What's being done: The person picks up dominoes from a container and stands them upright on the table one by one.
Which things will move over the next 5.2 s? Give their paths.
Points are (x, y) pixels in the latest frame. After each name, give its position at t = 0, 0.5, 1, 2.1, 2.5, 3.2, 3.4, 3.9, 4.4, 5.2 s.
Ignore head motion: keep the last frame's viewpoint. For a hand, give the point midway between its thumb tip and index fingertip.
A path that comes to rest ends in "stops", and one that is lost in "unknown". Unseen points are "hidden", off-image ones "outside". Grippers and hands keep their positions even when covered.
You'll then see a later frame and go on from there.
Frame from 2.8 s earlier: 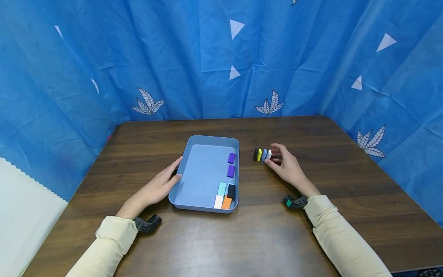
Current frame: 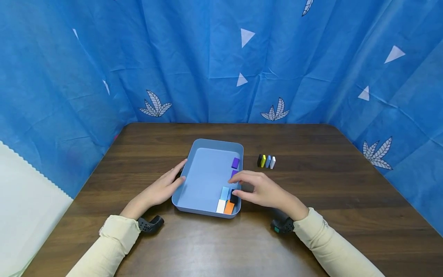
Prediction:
orange domino: (229, 208) (229, 208) (228, 206) (227, 203) (225, 202) (221, 197) (220, 195) (223, 191) (228, 183) (237, 175)
right hand: (231, 191) (223, 200) (221, 209) (221, 210) (221, 211) (218, 202) (218, 199) (220, 196) (226, 187) (235, 178)

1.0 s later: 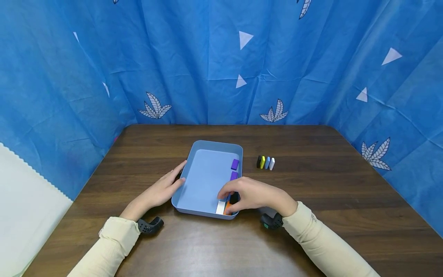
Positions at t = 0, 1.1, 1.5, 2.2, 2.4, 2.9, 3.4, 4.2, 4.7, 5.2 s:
orange domino: (228, 207) (226, 204) (225, 203) (221, 198) (219, 196) (222, 192) (227, 184) (236, 176) (245, 171) (251, 168)
right hand: (221, 210) (221, 210) (220, 212) (217, 203) (217, 200) (220, 197) (225, 188) (235, 179) (243, 173) (249, 169)

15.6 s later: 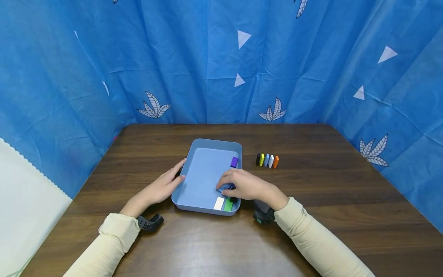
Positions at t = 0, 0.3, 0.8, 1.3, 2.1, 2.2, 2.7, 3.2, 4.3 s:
light blue domino: (223, 189) (223, 187) (223, 184) (224, 182) (226, 179) (229, 177) (234, 174) (238, 173) (253, 162)
right hand: (219, 194) (219, 190) (220, 185) (221, 186) (223, 180) (225, 179) (231, 176) (233, 174) (250, 162)

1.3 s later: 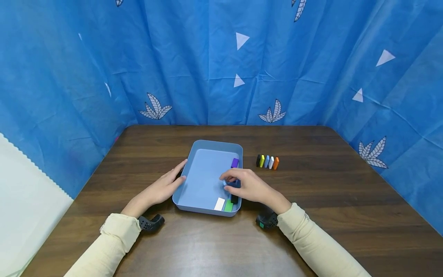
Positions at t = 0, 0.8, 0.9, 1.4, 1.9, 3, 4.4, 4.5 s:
light blue domino: (225, 182) (227, 179) (229, 177) (235, 175) (238, 173) (254, 163) (268, 154) (269, 154)
right hand: (222, 186) (224, 181) (226, 179) (232, 177) (234, 174) (251, 163) (267, 153) (268, 153)

